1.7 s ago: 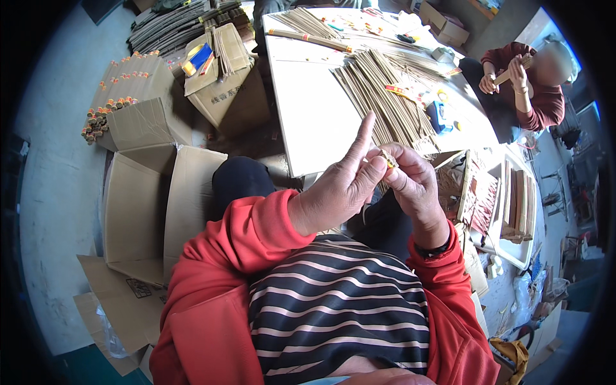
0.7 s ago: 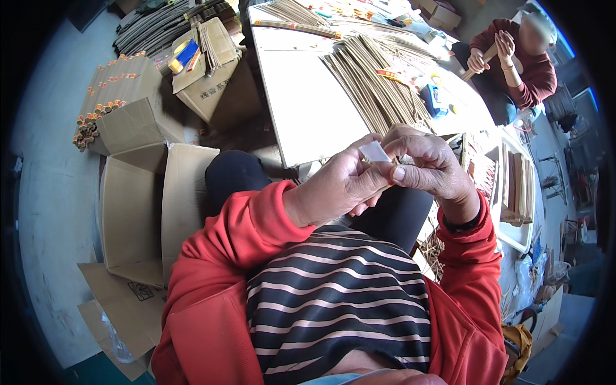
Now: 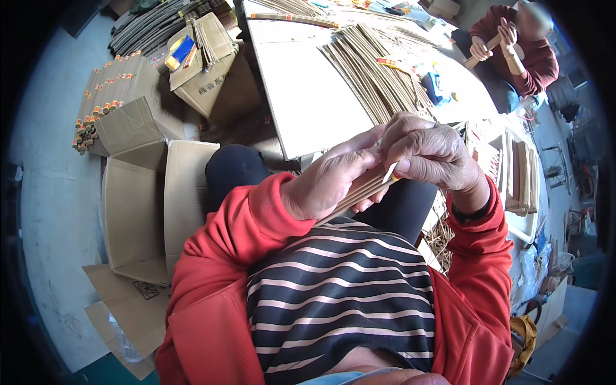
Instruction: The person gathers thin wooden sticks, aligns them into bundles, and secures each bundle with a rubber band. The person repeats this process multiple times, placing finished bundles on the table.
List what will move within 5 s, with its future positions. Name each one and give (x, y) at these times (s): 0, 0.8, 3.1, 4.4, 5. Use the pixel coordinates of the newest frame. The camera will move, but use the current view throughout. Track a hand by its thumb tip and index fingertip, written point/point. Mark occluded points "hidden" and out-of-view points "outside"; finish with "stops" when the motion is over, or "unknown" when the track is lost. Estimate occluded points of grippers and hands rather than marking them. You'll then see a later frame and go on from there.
bundle of thin wooden sticks: (345, 205) (345, 206) (343, 149) (321, 153) (344, 112)
red and yellow paper label: (391, 173) (395, 184) (365, 108) (354, 88) (353, 95)
left hand: (375, 147)/(404, 145) (390, 152)/(402, 167) (364, 102)/(368, 109) (356, 86)/(359, 99) (360, 110)/(355, 100)
right hand: (400, 171)/(390, 164) (415, 176)/(401, 173) (440, 94)/(442, 100) (447, 96)/(445, 100) (368, 101)/(365, 102)

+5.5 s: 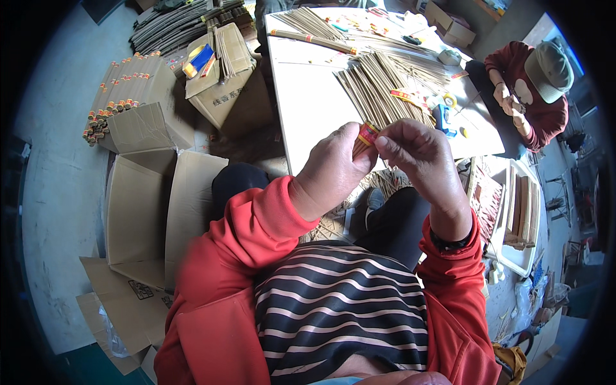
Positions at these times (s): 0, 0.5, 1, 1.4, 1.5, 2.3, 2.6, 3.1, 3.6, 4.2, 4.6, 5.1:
bundle of thin wooden sticks: (359, 147) (360, 147) (361, 145) (358, 150) (358, 151) (326, 209) (325, 202) (315, 103) (372, 91) (332, 158) (336, 160) (335, 119)
red and yellow paper label: (368, 136) (367, 134) (368, 134) (368, 136) (368, 138) (375, 152) (373, 148) (182, 39) (332, 154) (350, 253) (359, 243) hidden
left hand: (373, 150)/(362, 141) (372, 151)/(361, 138) (368, 147)/(358, 133) (364, 150)/(363, 139) (368, 155)/(365, 146) (359, 126)/(381, 163) (354, 119)/(383, 168) (152, 58)/(212, 32) (301, 119)/(288, 102) (345, 78)/(341, 75) (345, 68)/(338, 62) (396, 70)/(379, 21)
right hand: (379, 142)/(378, 143) (377, 140)/(379, 143) (374, 137)/(378, 143) (374, 139)/(388, 138) (374, 140)/(390, 140) (381, 161)/(383, 135) (390, 154)/(385, 136) (336, 196)/(319, 156) (337, 104)/(344, 106) (311, 175)/(321, 173) (311, 170)/(321, 164) (309, 120)/(316, 104)

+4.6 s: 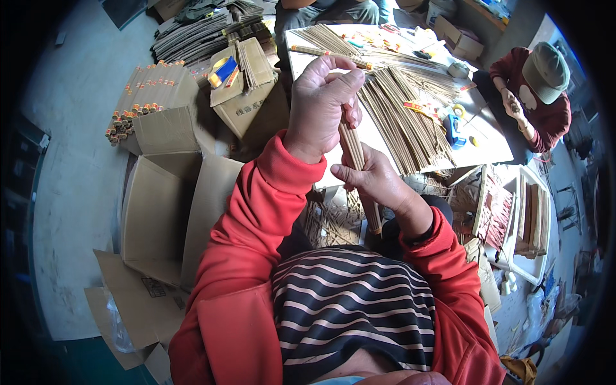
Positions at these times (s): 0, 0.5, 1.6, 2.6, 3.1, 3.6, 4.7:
bundle of thin wooden sticks: (355, 156) (354, 120) (350, 129) (370, 118) (334, 207) (344, 217) (386, 150)
red and yellow paper label: hidden hidden (432, 103) (425, 93) (406, 135) (406, 152) (404, 148)
left hand: (362, 76)/(356, 71) (402, 75)/(388, 37) (389, 125)/(371, 127) (397, 123)/(385, 120) (399, 165)/(396, 153) (388, 153)/(394, 168) (384, 150)/(391, 152)
right hand: (332, 168)/(340, 164) (330, 124)/(336, 110) (330, 175)/(329, 157) (423, 92)/(421, 93) (398, 143)/(399, 147) (394, 158)/(397, 162) (396, 161)/(402, 159)

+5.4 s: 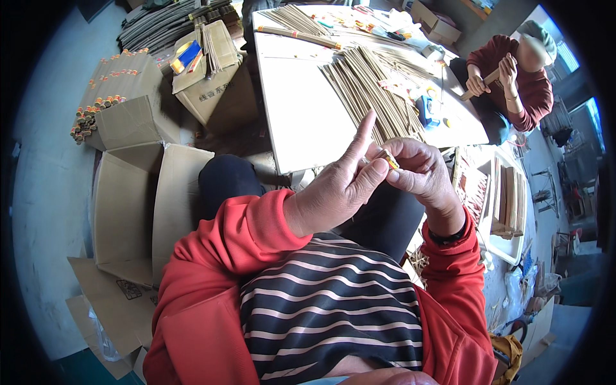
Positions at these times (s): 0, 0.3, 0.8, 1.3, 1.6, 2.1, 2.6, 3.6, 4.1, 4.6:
bundle of thin wooden sticks: (383, 160) (387, 172) (382, 190) (346, 217) (348, 217) (341, 195) (339, 182) (331, 196) (334, 187) (336, 169)
red and yellow paper label: (391, 162) (380, 158) (388, 175) (390, 200) (396, 207) (389, 166) (379, 140) (411, 136) (446, 112) (439, 88)
left hand: (383, 165)/(368, 114) (390, 173)/(370, 127) (384, 187)/(383, 142) (375, 171)/(391, 153) (390, 171)/(405, 184) (373, 152)/(369, 137) (355, 141)/(358, 144) (360, 139)/(373, 154) (371, 136)/(370, 149) (366, 128)/(366, 138)
right hand: (388, 176)/(376, 156) (391, 183)/(380, 161) (400, 192)/(389, 178) (401, 194)/(390, 190) (405, 203)/(393, 199) (415, 157)/(410, 144) (366, 157)/(367, 161) (366, 163)/(369, 136) (412, 120)/(399, 106) (428, 119)/(429, 120)

